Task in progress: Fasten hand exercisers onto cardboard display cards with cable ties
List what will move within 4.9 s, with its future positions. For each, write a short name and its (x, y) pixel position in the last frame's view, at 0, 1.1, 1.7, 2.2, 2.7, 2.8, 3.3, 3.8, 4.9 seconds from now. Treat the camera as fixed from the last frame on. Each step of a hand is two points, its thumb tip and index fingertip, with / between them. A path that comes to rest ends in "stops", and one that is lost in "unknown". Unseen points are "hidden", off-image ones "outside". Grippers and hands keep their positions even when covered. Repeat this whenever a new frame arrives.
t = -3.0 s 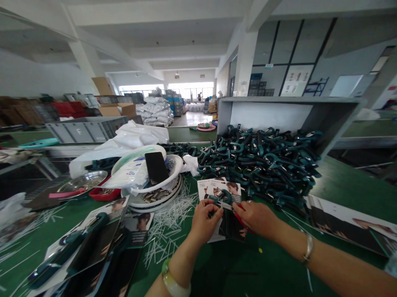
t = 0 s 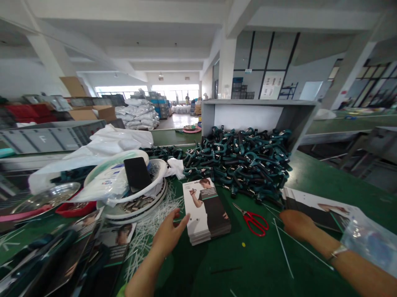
printed cardboard display card: (205, 208) (201, 200) (198, 203) (197, 200) (199, 198) (202, 201) (210, 210) (199, 205) (205, 207)
white cable tie: (273, 211) (217, 204) (207, 202) (209, 204) (208, 204) (208, 201) hidden hidden hidden
left hand: (187, 214)/(181, 209) (200, 202)/(193, 196) (197, 202)/(193, 195) (196, 197)/(190, 188) (197, 196)/(192, 190) (201, 199)/(197, 192) (198, 207)/(198, 201) (190, 204)/(195, 201) (191, 208)/(193, 207)
right hand: (289, 223)/(284, 226) (215, 206)/(218, 209) (219, 211)/(218, 214) (226, 212)/(223, 215) (225, 209)/(223, 213) (220, 205)/(218, 210) (219, 191)/(219, 198) unknown

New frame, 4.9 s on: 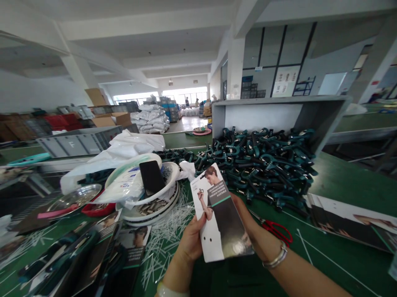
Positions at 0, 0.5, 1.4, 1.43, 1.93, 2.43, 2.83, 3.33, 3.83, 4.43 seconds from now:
white cable tie: (305, 247) (305, 247) (305, 247) (305, 247) (317, 271) (265, 219) (214, 222) (220, 224) (217, 226) (223, 213)
left hand: (206, 215)/(208, 214) (215, 213)/(211, 200) (207, 209)/(200, 199) (207, 211)/(199, 200) (207, 217)/(201, 208) (206, 218)/(200, 210) (206, 214)/(198, 209) (214, 219)/(208, 209) (214, 223)/(215, 218) (220, 206)/(222, 208)

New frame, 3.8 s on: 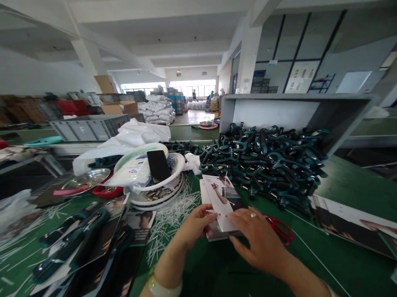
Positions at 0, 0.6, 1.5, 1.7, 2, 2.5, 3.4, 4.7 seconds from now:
printed cardboard display card: (223, 206) (227, 201) (219, 195) (219, 203) (209, 203) (221, 199) (221, 204) (220, 208)
teal hand exerciser: hidden hidden hidden hidden hidden hidden (234, 178) (220, 197)
white cable tie: (225, 215) (232, 204) (231, 206) (232, 200) (229, 206) (225, 214) (225, 214) hidden
left hand: (219, 214)/(219, 209) (227, 198)/(228, 200) (235, 202)/(230, 210) (225, 200)/(220, 208) (220, 217)/(209, 204) (209, 209)/(204, 198) (215, 218)/(211, 200) (215, 188)/(213, 185)
right hand: (234, 232)/(229, 217) (243, 214)/(238, 205) (244, 212)/(237, 206) (238, 217)/(231, 209) (225, 226)/(217, 220) (271, 195)/(270, 190) (249, 166)/(250, 176) (231, 204)/(223, 192)

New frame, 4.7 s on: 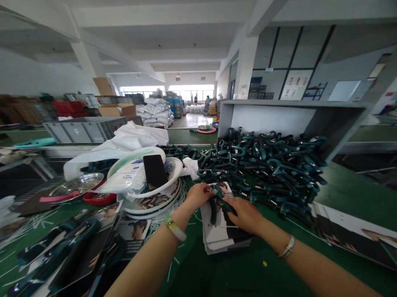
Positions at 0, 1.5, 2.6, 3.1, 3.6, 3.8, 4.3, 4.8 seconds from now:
teal hand exerciser: (219, 205) (220, 218) (220, 222) (219, 216) stops
white cable tie: (224, 231) (224, 231) (224, 231) (224, 231) (224, 231) (224, 231) (224, 231) (216, 227)
left hand: (214, 194)/(212, 192) (216, 203)/(220, 203) (221, 202)/(224, 204) (220, 208)/(220, 203) (222, 209)/(217, 205) (222, 207)/(218, 205) (199, 219)/(200, 219) (214, 224)/(216, 225)
right hand: (231, 212)/(223, 200) (220, 209)/(220, 214) (222, 205)/(221, 206) (221, 203)/(218, 203) (226, 218)/(224, 222) (227, 219)/(225, 223) (243, 241)/(233, 239) (222, 220)/(219, 217)

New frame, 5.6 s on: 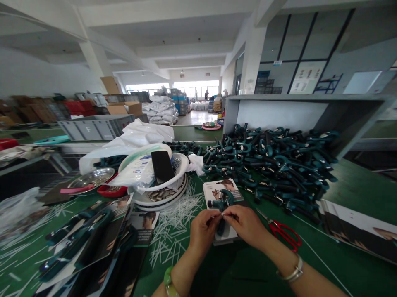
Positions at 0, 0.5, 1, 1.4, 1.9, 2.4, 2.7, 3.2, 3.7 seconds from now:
red-handled scissors: (282, 231) (282, 231) (282, 231) (282, 231) (282, 231) (275, 230) (283, 237) (249, 212) (249, 213)
white cable tie: (221, 214) (222, 215) (225, 212) (223, 220) (235, 224) hidden hidden hidden hidden
left hand: (218, 215)/(220, 215) (223, 218)/(224, 220) (219, 224)/(221, 213) (220, 221)/(219, 214) (225, 219)/(220, 212) (227, 215)/(225, 209) (229, 208)/(229, 212) (226, 203)/(224, 211) (228, 202)/(225, 209)
right hand: (226, 215)/(222, 218) (225, 215)/(224, 219) (231, 201)/(227, 206) (232, 224)/(229, 228) (235, 221)/(234, 227) (295, 242)/(280, 225) (292, 248)/(279, 231) (256, 218)/(248, 206) (254, 214)/(246, 206)

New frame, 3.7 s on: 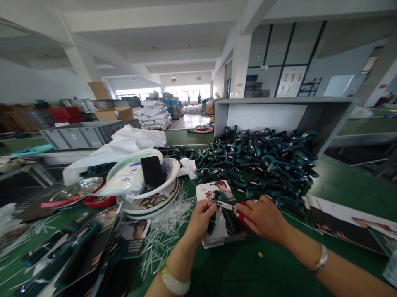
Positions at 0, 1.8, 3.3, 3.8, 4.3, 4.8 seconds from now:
red-handled scissors: (239, 213) (237, 218) (280, 224) stops
printed cardboard display card: (220, 210) (220, 209) hidden (57, 251) stops
teal hand exerciser: (220, 207) (217, 207) hidden (49, 252) stops
white cable tie: (302, 253) (302, 253) (302, 253) (322, 264) (250, 215) (226, 204)
printed cardboard display card: hidden hidden (220, 212) (220, 212) (219, 209) (214, 207)
left hand: (218, 204)/(215, 212) (214, 220)/(209, 219) unknown
right hand: (243, 214)/(236, 207) (244, 232)/(233, 219) (321, 265)/(316, 258) (320, 272)/(324, 275) (248, 221)/(252, 223) (227, 207)/(225, 199)

